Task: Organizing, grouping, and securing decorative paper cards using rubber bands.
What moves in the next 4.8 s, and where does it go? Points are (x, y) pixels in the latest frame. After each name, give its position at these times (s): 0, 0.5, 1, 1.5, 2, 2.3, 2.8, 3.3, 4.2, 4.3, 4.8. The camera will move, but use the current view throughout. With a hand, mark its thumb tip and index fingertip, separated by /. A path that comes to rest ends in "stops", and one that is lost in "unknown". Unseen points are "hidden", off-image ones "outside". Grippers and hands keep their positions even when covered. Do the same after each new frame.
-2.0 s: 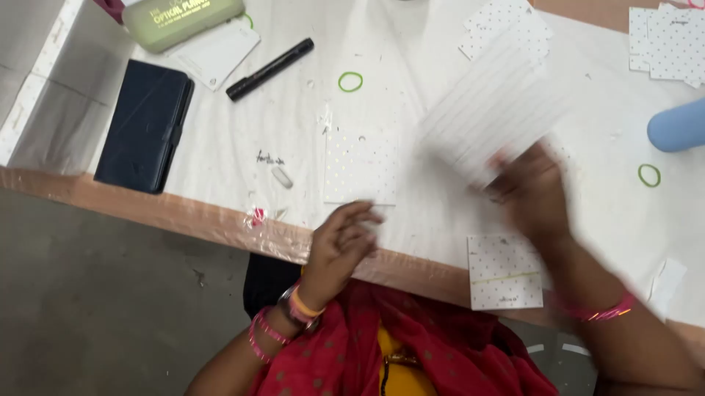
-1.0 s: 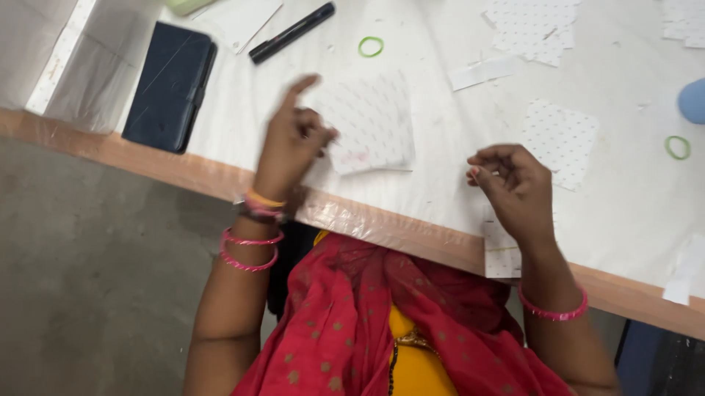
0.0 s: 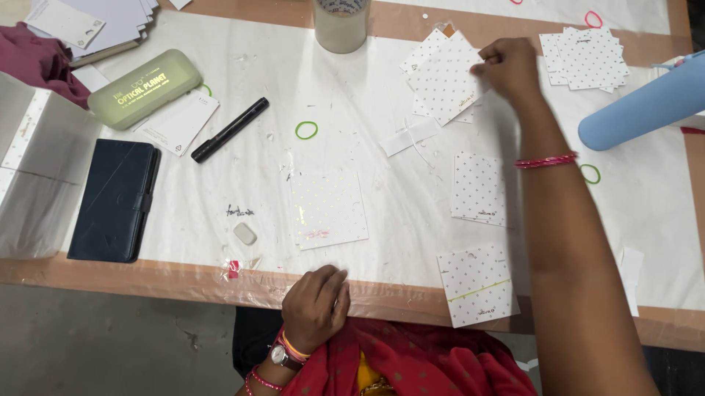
white dotted card: (446, 77) (385, 224) (356, 246) (361, 242) (362, 264) (354, 257) (389, 240) (349, 202) (343, 204) stops
left hand: (344, 283)/(342, 271) (346, 250)/(340, 221) (326, 249)/(325, 237) (336, 255)/(333, 239) (319, 264)/(323, 268) (312, 271)/(315, 270) (250, 247)/(245, 217) (260, 234)/(249, 225) (316, 206)/(324, 198) (317, 203)/(325, 194) (330, 185)/(333, 178)
right hand: (469, 78)/(482, 59) (434, 212)/(433, 207) (410, 227)/(408, 238) (398, 253)/(401, 229) (414, 245)/(413, 225) (418, 247)/(401, 227) (421, 213)/(417, 190) (355, 211)/(348, 171) (310, 280)/(325, 222) (310, 280)/(325, 222) (315, 277)/(324, 225)

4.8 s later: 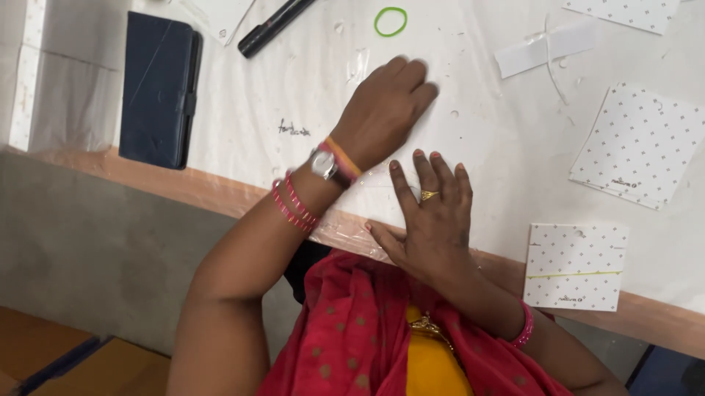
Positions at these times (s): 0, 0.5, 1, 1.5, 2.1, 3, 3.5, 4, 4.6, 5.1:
left hand: (414, 105)/(422, 97) (400, 121)/(407, 113) (382, 160)/(391, 150) (384, 155)/(391, 144) (397, 125)/(403, 119) (392, 142)/(387, 145) (405, 122)/(408, 113) (391, 133)/(399, 123) (394, 117)/(396, 112) (383, 102)/(395, 96)

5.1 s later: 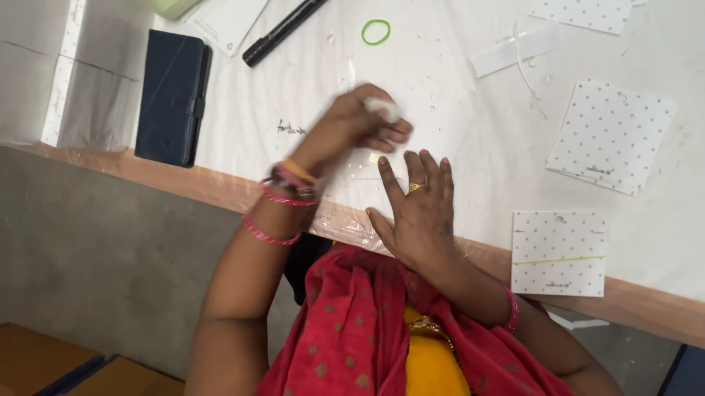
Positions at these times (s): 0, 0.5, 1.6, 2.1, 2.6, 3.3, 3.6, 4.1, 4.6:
white dotted card: (419, 132) (419, 132) (419, 132) (408, 124) (422, 165) (390, 213) (407, 189) outside (635, 135)
small white eraser: (381, 109) (380, 113) (379, 103) (290, 110) (285, 107) stops
left hand: (373, 92)/(383, 87) (363, 110)/(373, 97) (371, 101)/(369, 89) (293, 123)/(282, 101) (402, 165)/(381, 134) (373, 221)/(384, 207) (360, 183)/(397, 188) (352, 216)/(360, 210) (364, 217)/(367, 216)
right hand: (371, 210)/(385, 159) (373, 206)/(386, 162) (375, 205)/(382, 161) (421, 169)/(466, 87) (464, 169)/(493, 126) (512, 210)/(496, 192) (473, 187)/(461, 190) outside (680, 107)/outside

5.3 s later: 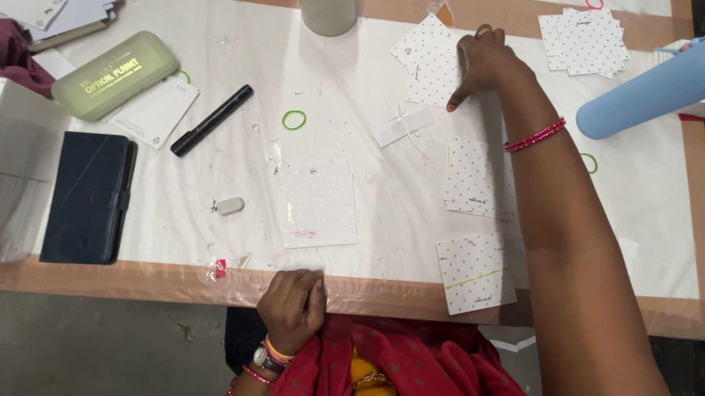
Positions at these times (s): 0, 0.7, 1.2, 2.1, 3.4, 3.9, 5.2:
white dotted card: (436, 73) (372, 286) (340, 271) (315, 323) (318, 237) (337, 204) (337, 204)
left hand: (317, 278)/(317, 272) (343, 251)/(329, 213) (295, 259)/(304, 245) (282, 281)/(282, 277) (239, 221)/(232, 203) (318, 198)/(321, 189) (294, 184)/(303, 173)
right hand: (455, 112)/(468, 60) (392, 214)/(383, 200) (390, 246)/(384, 220) (387, 286)/(386, 290) (321, 289)/(323, 236) (315, 291)/(321, 233) (314, 284)/(320, 234)

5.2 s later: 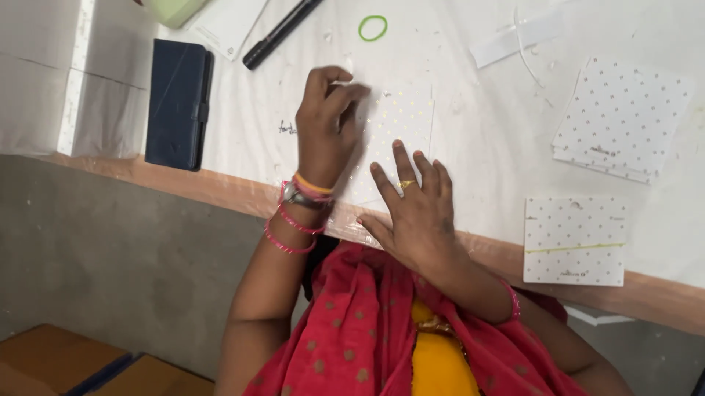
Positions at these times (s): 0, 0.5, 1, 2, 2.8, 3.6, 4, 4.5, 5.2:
small white eraser: hidden hidden hidden hidden hidden hidden (376, 131) (314, 189) (270, 179)
left hand: (351, 105)/(362, 92) (376, 124)/(381, 112) (383, 124)/(391, 107) (378, 127)/(382, 116) (383, 121)/(381, 121) (394, 124)/(393, 118) (398, 116)/(399, 95) (359, 135)/(361, 117) (321, 107)/(283, 69)
right hand: (361, 216)/(375, 164) (362, 218)/(374, 165) (361, 216)/(375, 165) (365, 214)/(378, 165) (368, 210)/(383, 163) (372, 208)/(384, 165) (374, 208)/(384, 159) (374, 212)/(390, 169) (431, 174)/(452, 143)

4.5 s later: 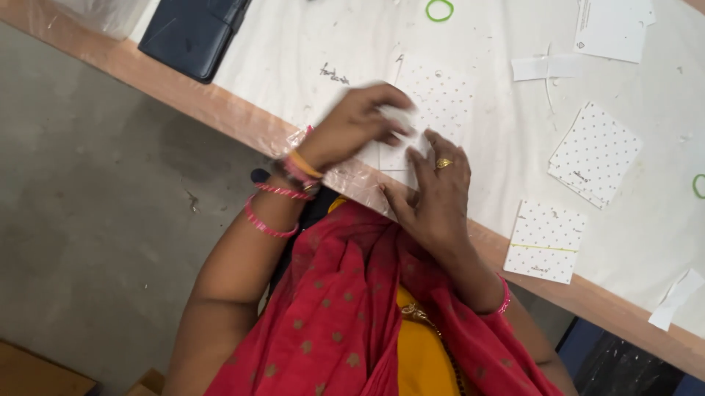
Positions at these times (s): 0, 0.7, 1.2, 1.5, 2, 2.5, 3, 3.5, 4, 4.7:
white dotted card: (427, 123) (427, 123) (430, 140) (437, 167) (445, 168) (460, 174) (443, 173) (445, 190) (427, 201) (465, 148)
small white eraser: (399, 112) (367, 82) (343, 59) stops
left hand: (397, 108)/(404, 92) (359, 79)/(347, 28) (401, 130)/(403, 96) (397, 142)/(403, 128) (400, 137)/(404, 147) (390, 181)/(397, 190) (412, 200)/(425, 188) (402, 206)/(406, 202) (381, 156)/(393, 155) (379, 151)/(384, 129)
right hand: (384, 188)/(411, 149) (442, 163)/(467, 138) (443, 162)/(484, 124) (468, 159)/(469, 153) (493, 156)/(482, 156) (498, 192)/(501, 197) (465, 197)/(472, 197) (456, 202)/(467, 191) (451, 207)/(435, 202) (476, 158)/(503, 124)

